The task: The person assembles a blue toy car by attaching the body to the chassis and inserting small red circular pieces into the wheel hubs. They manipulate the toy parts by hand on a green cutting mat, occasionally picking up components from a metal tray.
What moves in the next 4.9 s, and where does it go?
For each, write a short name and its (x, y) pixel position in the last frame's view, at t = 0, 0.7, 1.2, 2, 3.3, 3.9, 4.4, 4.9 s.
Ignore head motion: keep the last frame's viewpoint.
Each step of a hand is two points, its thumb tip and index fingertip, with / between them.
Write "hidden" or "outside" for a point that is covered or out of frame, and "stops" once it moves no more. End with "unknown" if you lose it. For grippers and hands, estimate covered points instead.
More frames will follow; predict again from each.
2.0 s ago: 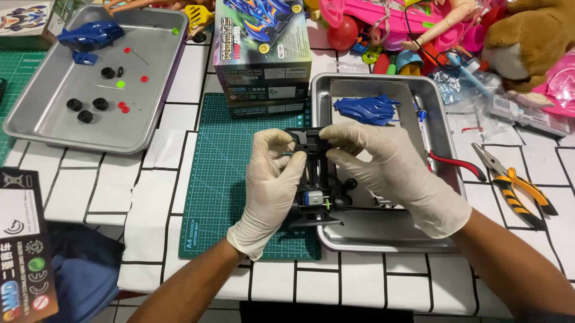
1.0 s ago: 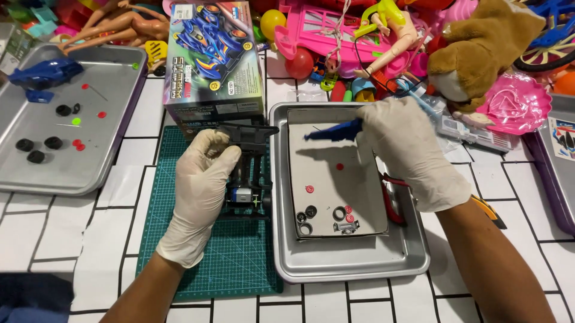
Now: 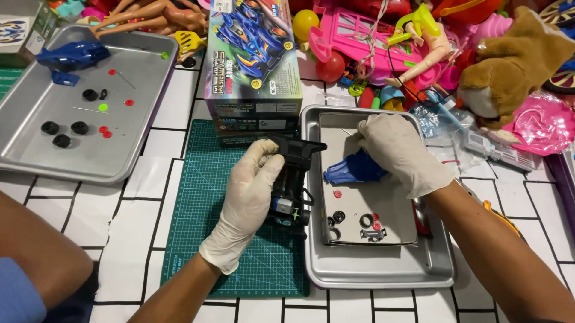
black toy car chassis: (290, 184) (286, 193) (293, 184) (303, 185) (306, 190) (302, 184) (293, 177) (296, 180)
thin metal axle: (349, 134) (326, 170) (323, 167) (325, 163) (321, 163) (314, 160) (302, 153) (304, 160)
left hand: (279, 159)/(286, 153) (271, 155)/(283, 147) (278, 157)/(281, 151) (288, 168)/(283, 155) (294, 175)/(288, 161) (288, 168)/(282, 157) (278, 160)/(268, 151) (282, 165)/(272, 156)
right hand: (364, 143)/(369, 137) (346, 176)/(336, 167) (349, 165)/(334, 157) (335, 166)/(335, 163) (336, 160)/(333, 161) (337, 161)/(333, 156) (370, 214)/(368, 209) (358, 210)/(358, 200)

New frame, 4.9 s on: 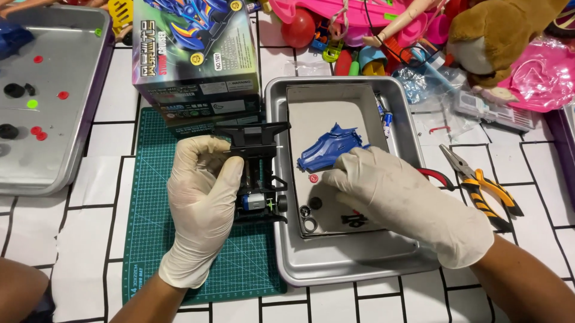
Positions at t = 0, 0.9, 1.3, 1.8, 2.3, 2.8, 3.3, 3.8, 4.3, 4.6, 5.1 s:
black toy car chassis: (256, 172) (261, 182) (264, 184) (266, 186) (267, 185) (267, 185) (256, 176) (232, 162) (235, 159) (240, 155) (259, 148)
black wheel hub: (315, 203) (302, 150) (298, 155) (299, 155) (293, 156) (292, 158) (290, 159) (258, 133) (257, 126) (239, 109) hidden
black wheel hub: (305, 212) (305, 212) (305, 212) (305, 212) (305, 212) (305, 212) (305, 212) (305, 212) (317, 176) (326, 152) (292, 181)
left hand: (237, 156)/(223, 147) (239, 163)/(232, 153) (245, 166)/(237, 155) (246, 168)/(238, 156) (245, 164)/(239, 152) (245, 164)/(243, 152) (234, 158)/(216, 143) (203, 149)/(195, 128) (211, 150)/(197, 128) (204, 150)/(187, 115) (225, 149)/(224, 135)
right hand: (336, 195)/(336, 184) (308, 157)/(298, 140) (301, 157)/(295, 146) (302, 160)/(296, 147) (294, 164)/(289, 148) (294, 163)/(290, 149) (301, 163)/(295, 149) (338, 188)/(313, 183) (307, 220)/(295, 209) (324, 165)/(313, 155) (291, 193)/(284, 185)

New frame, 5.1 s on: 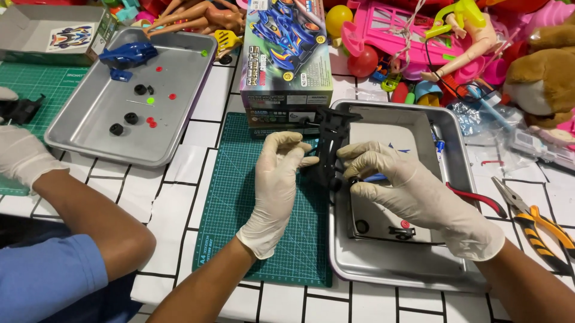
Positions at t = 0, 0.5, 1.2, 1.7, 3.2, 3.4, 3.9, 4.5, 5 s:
black toy car chassis: (329, 151) (326, 153) (309, 152) (297, 148) (330, 176) stops
black wheel hub: (354, 181) (349, 190) (335, 206) (392, 145) (368, 154) stops
left hand: (300, 149)/(300, 138) (328, 151)/(288, 115) (316, 142)/(320, 116) (293, 133)/(307, 111) (313, 160)/(324, 143) (315, 161)/(326, 144) (313, 159)/(325, 143) (316, 161)/(328, 145) (315, 161)/(328, 148)
right hand: (352, 191)/(347, 183) (345, 196)/(342, 191) (335, 214)/(329, 208) (389, 154)/(381, 134) (363, 165)/(357, 150) (365, 167)/(357, 157) (360, 167)/(363, 148) (364, 167)/(360, 152) (355, 172)/(360, 155)

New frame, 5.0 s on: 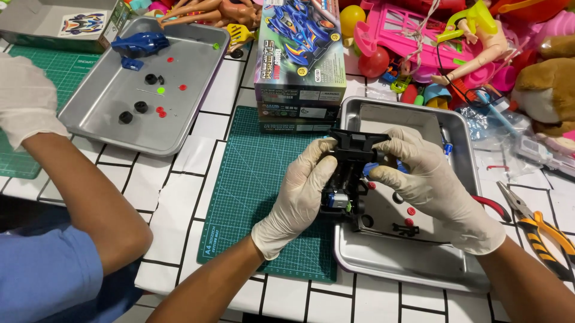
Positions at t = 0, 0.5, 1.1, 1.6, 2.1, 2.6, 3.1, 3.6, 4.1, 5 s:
black toy car chassis: (346, 178) (357, 176) (352, 177) (349, 140) (340, 126) (340, 129) (344, 131) stops
black wheel hub: (381, 158) (381, 150) (396, 149) (439, 123) (409, 148) (364, 166) stops
left hand: (330, 158)/(343, 146) (344, 171)/(354, 159) (337, 155)/(337, 138) (322, 153)/(316, 119) (325, 150)/(307, 114) (337, 159)/(336, 137) (341, 161)/(338, 141) stops
right hand: (367, 171)/(373, 154) (379, 159)/(374, 150) (384, 157)/(374, 137) (429, 125)/(434, 117) (403, 153)/(402, 135) (365, 173)/(360, 153) (362, 171)/(362, 164) (364, 171)/(363, 164) (362, 168)/(361, 159) (364, 167)/(363, 158)

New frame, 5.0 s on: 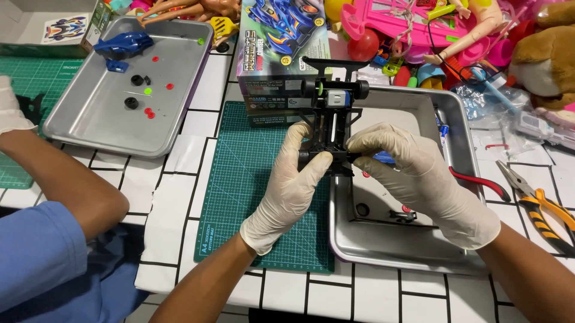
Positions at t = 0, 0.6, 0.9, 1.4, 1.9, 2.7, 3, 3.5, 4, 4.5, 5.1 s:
left hand: (330, 152)/(326, 130) (330, 150)/(324, 134) (329, 148)/(325, 133) (329, 149)/(326, 134) (324, 150)/(324, 133) (328, 148)/(328, 131) (327, 148)/(327, 132) (328, 147)/(326, 129) (333, 152)/(332, 133) (336, 152)/(335, 137) (343, 159)/(333, 136)

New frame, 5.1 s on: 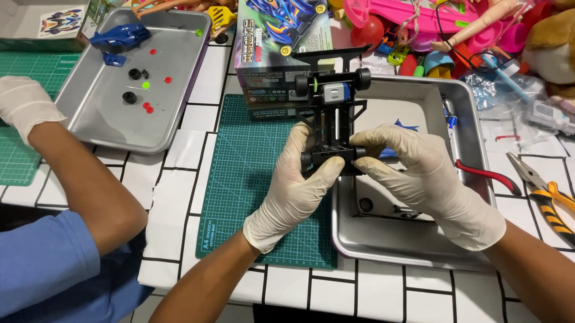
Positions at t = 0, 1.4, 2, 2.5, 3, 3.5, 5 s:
black toy car chassis: (332, 115) (316, 116) (324, 129) (333, 134) (331, 136) (334, 137) (328, 143)
black wheel hub: (359, 153) (353, 136) (368, 148) (370, 133) (369, 132) (371, 132) hidden
black rubber tire: hidden (395, 170) (372, 144) (374, 127) (374, 126) (374, 129) (367, 129)
left hand: (346, 154)/(335, 130) (334, 149)/(321, 115) (346, 160)/(346, 146) (358, 173)/(358, 148) (357, 172)/(356, 159) (359, 169)/(353, 136) (361, 168)/(350, 135)
right hand: (355, 156)/(353, 141) (400, 179)/(395, 170) (370, 159)/(373, 135) (372, 144)/(375, 121) (369, 140)/(371, 116) (372, 138)/(376, 122) (372, 136)/(368, 115)

